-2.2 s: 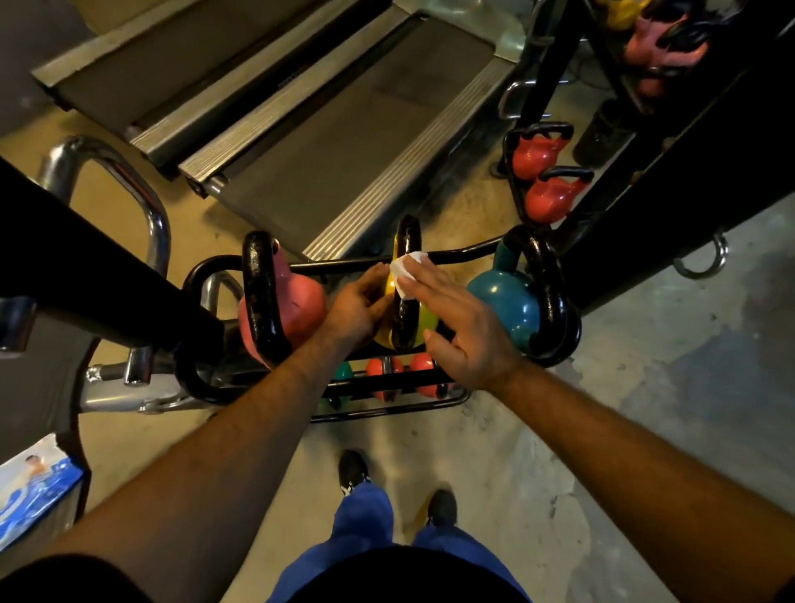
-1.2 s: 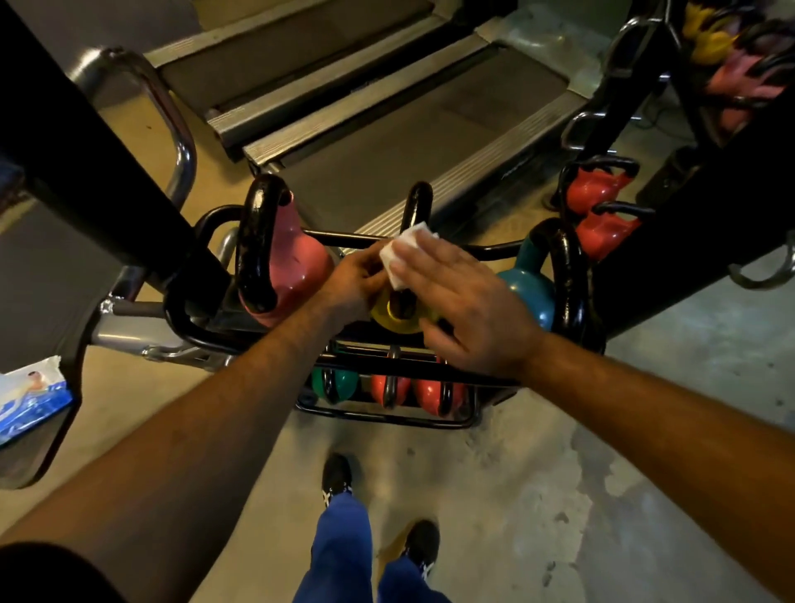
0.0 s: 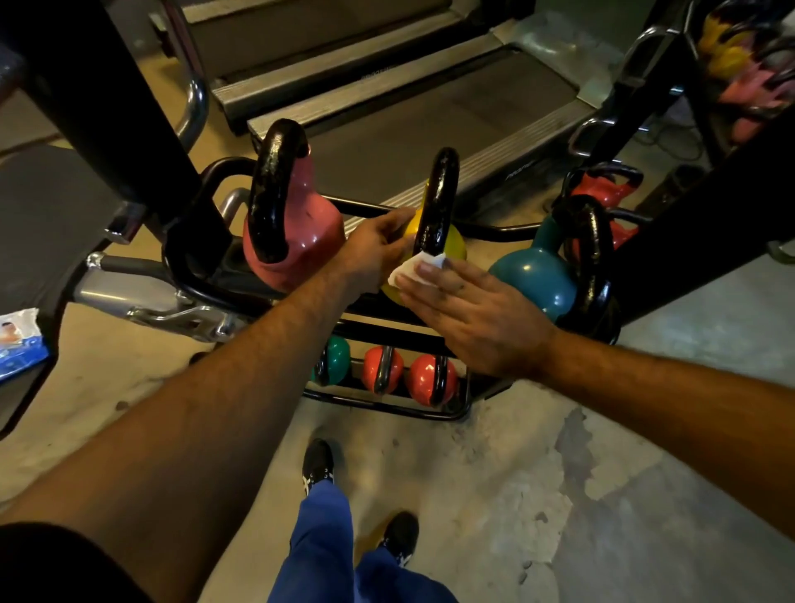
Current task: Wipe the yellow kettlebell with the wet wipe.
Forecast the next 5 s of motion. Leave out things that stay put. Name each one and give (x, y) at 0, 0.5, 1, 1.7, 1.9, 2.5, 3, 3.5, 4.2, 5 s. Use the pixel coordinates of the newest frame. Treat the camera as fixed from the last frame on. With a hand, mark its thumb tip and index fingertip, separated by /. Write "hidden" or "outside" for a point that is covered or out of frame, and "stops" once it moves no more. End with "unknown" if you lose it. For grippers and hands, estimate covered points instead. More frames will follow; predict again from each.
white wet wipe: (415, 269) (418, 251) (428, 195) (422, 219) (417, 235) (423, 176) hidden hidden (420, 160) (426, 197)
left hand: (425, 241)/(426, 222) (424, 255)/(426, 232) (427, 240)/(423, 217) (420, 245)/(413, 210) stops
right hand: (437, 317)/(406, 280) (429, 309)/(404, 275) (403, 289)/(413, 234) (405, 305)/(415, 276) (400, 311)/(416, 280) (409, 262)/(424, 223) (416, 198)/(425, 190) (397, 177)/(421, 185) (423, 151)/(425, 165) (435, 267)/(412, 245)

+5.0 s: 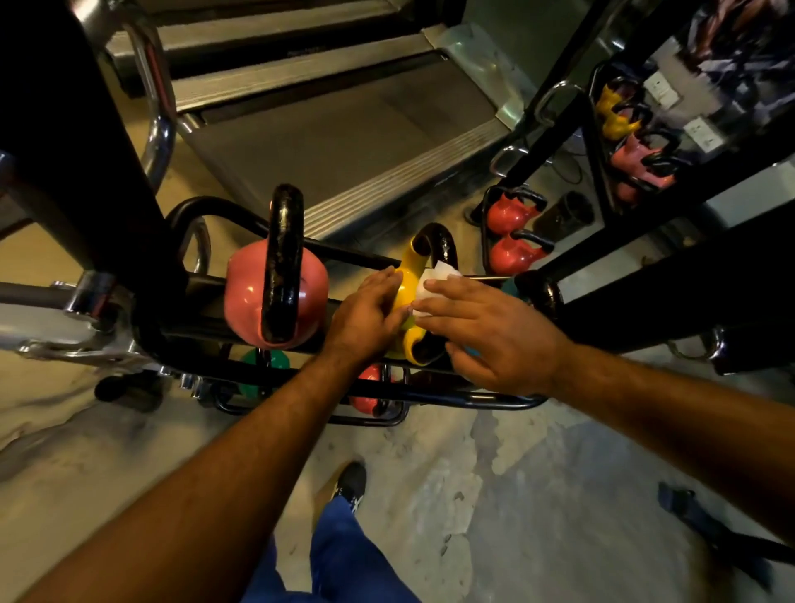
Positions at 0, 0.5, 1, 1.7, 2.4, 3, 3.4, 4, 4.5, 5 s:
white wet wipe: (434, 283) (430, 300) (420, 338) (464, 350) (446, 314) (440, 316) (429, 277) (418, 250) (416, 254) (426, 294)
left hand: (408, 305)/(401, 269) (406, 304)/(397, 268) (413, 307)/(398, 273) (410, 309)/(400, 274) (418, 309)/(411, 279) (428, 314)/(430, 283) (401, 306)/(401, 284) (415, 307)/(403, 273) (419, 305)/(404, 271) (419, 307)/(412, 274)
right hand: (446, 352)/(417, 322) (450, 369)/(420, 336) (453, 386)/(412, 369) (487, 348)/(465, 332) (527, 252)/(436, 281) (485, 265)/(425, 282) (517, 219)/(444, 250) (489, 176)/(434, 242) (438, 252)/(420, 245) (445, 288)/(446, 247)

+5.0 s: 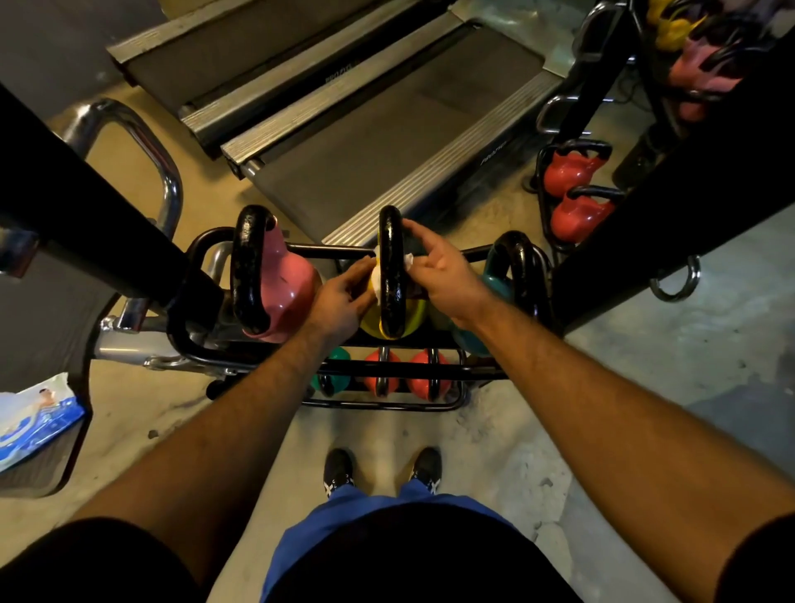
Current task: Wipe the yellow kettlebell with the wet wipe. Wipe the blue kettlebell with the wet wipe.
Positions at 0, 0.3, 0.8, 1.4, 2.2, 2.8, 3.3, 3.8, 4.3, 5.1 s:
white wet wipe: (388, 275) (392, 301) (421, 294) (442, 325) (552, 316) (514, 296) (502, 235) (508, 235) (515, 224) (506, 227)
left hand: (387, 288)/(383, 259) (386, 289)/(381, 260) (384, 291)/(385, 269) (370, 324)/(370, 315) (489, 332)/(481, 314) (491, 317)/(484, 285) (488, 311)/(479, 275) (482, 313)/(478, 276) (480, 312)/(483, 272) (478, 311)/(476, 286)
right hand: (400, 266)/(404, 227) (404, 305)/(405, 249) (418, 306)/(424, 272) (439, 324)/(456, 294) (552, 317)/(538, 289) (519, 312)/(511, 278) (506, 254)/(499, 224) (513, 253)/(496, 231) (515, 249)/(501, 223) (508, 267)/(504, 222)

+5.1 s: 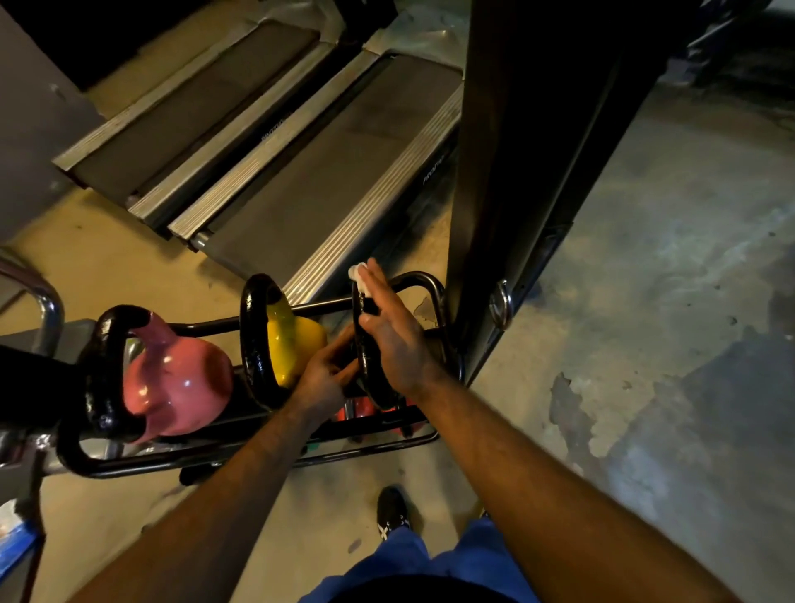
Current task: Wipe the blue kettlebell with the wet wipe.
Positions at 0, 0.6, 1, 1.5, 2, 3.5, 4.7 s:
white wet wipe: (358, 275) (359, 303) (381, 350) (388, 389) (390, 357) (359, 283) (364, 288)
right hand: (364, 316)/(361, 268) (363, 350)/(360, 292) (387, 403)/(366, 362) (410, 447)/(389, 418) (400, 443)/(386, 393) (332, 367)/(373, 297) (366, 343)/(363, 303)

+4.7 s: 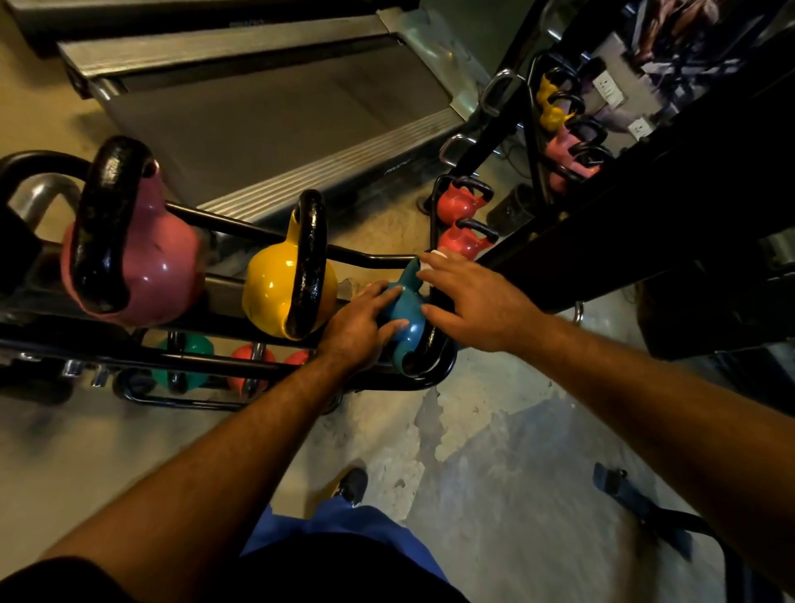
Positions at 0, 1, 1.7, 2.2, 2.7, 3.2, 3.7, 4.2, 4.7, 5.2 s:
white wet wipe: (435, 257) (436, 318) (436, 328) (451, 357) (451, 342) (426, 311) (425, 315) (426, 278) (444, 307) (421, 272)
right hand: (422, 307)/(418, 269) (419, 392)/(404, 348) (443, 357)/(426, 334) (452, 356)/(444, 336) (473, 311)/(436, 310) (501, 281)/(438, 284) (520, 288)/(457, 284) (505, 240)/(449, 254) (500, 282)/(460, 276) (488, 225)/(441, 252)

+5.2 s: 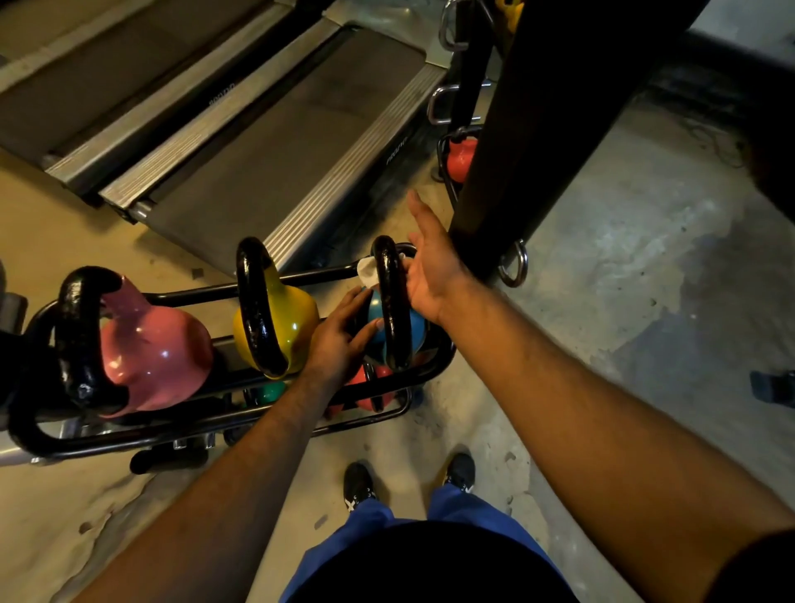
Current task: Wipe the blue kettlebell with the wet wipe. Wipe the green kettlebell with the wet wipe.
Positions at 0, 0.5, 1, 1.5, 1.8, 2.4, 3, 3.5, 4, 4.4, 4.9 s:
white wet wipe: (369, 271) (370, 267) (414, 296) (423, 323) (435, 336) (438, 399) (352, 482) (270, 467) (255, 410) (245, 410) (248, 394)
left hand: (386, 317)/(370, 288) (384, 322)/(368, 292) (378, 321)/(368, 288) (388, 321)/(376, 287) (382, 322)/(373, 286) (364, 354)/(359, 327) (280, 485)/(280, 463) (195, 480)/(206, 466) (237, 421)/(239, 407) (257, 410)/(258, 397) (255, 409)/(252, 391)
right hand: (405, 197)/(391, 240) (388, 267)/(400, 248) (414, 291)/(434, 252) (426, 327)/(433, 280) (451, 328)/(460, 291) (446, 380)/(446, 369) (350, 479)/(350, 460) (268, 461)/(271, 449) (262, 412)/(255, 403) (253, 418)/(243, 408) (249, 418)/(239, 399)

